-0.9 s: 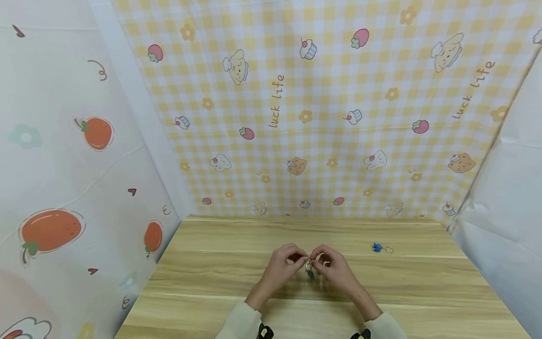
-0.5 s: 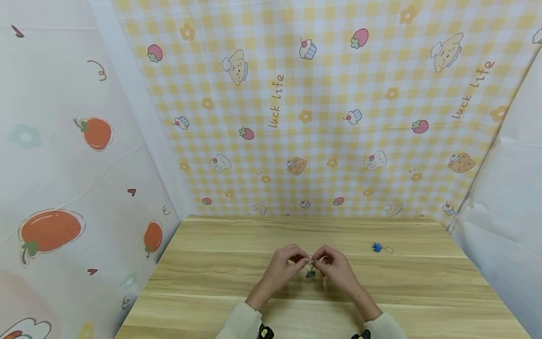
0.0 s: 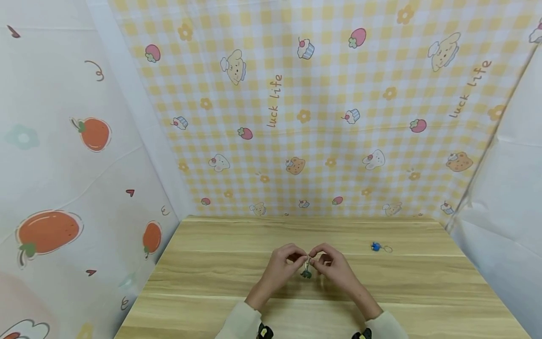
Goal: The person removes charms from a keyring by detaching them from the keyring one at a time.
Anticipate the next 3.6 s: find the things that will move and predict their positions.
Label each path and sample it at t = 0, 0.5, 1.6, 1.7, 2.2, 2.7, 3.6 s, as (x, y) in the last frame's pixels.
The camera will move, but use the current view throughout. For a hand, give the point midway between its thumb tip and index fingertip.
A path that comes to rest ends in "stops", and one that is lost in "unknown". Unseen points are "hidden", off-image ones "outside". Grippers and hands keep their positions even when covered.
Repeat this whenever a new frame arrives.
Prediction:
dark green charm: (307, 273) (309, 275) (312, 266) (315, 265) (319, 259) (338, 258) (366, 255)
small metal keyring: (308, 261) (307, 261) (303, 264) (305, 262) (301, 259) (295, 254) (285, 249)
left hand: (305, 260) (305, 259) (304, 260) (303, 259) (299, 257) (292, 250) (280, 245)
right hand: (307, 261) (308, 262) (315, 256) (316, 256) (322, 255) (338, 249) (371, 244)

